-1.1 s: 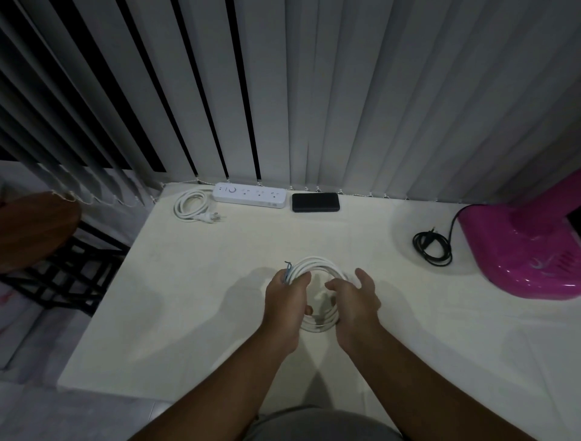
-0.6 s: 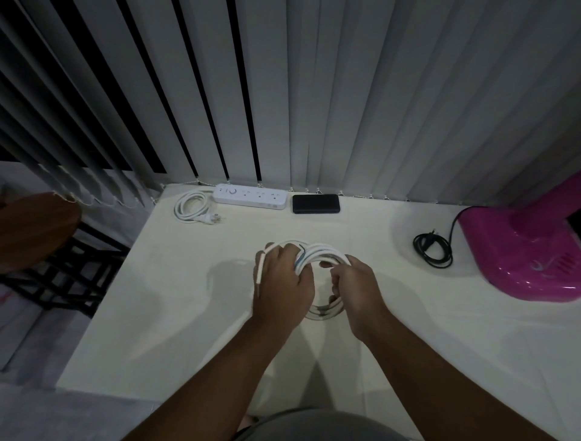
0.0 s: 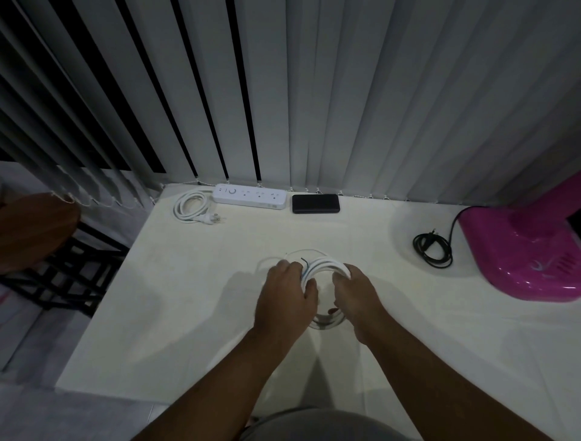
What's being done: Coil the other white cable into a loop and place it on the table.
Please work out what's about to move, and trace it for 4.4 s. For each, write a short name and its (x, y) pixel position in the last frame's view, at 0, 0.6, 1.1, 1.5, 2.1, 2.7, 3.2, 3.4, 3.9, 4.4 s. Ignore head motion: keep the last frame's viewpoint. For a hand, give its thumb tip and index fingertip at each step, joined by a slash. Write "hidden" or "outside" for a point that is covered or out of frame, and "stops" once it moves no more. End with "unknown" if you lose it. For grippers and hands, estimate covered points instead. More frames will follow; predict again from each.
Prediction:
coiled white cable with bare wire ends: (323, 291) (316, 289) (316, 291) (314, 292) (324, 287) (322, 285) (306, 289) (309, 289) (351, 267) (372, 219)
left hand: (312, 279)/(304, 281) (305, 269)/(309, 275) (315, 271)/(313, 280) (312, 264)/(311, 272) (304, 281)/(305, 274) (308, 275)/(319, 276) (292, 286)/(293, 277) (286, 285)/(297, 287) (333, 249)/(337, 242) (356, 218)/(349, 204)
right hand: (340, 272)/(329, 268) (321, 274)/(318, 277) (325, 278)/(316, 274) (325, 262)/(316, 272) (343, 260)/(332, 268) (345, 262)/(336, 272) (325, 267)/(320, 277) (331, 271)/(322, 279) (373, 258)/(367, 254) (388, 207)/(385, 210)

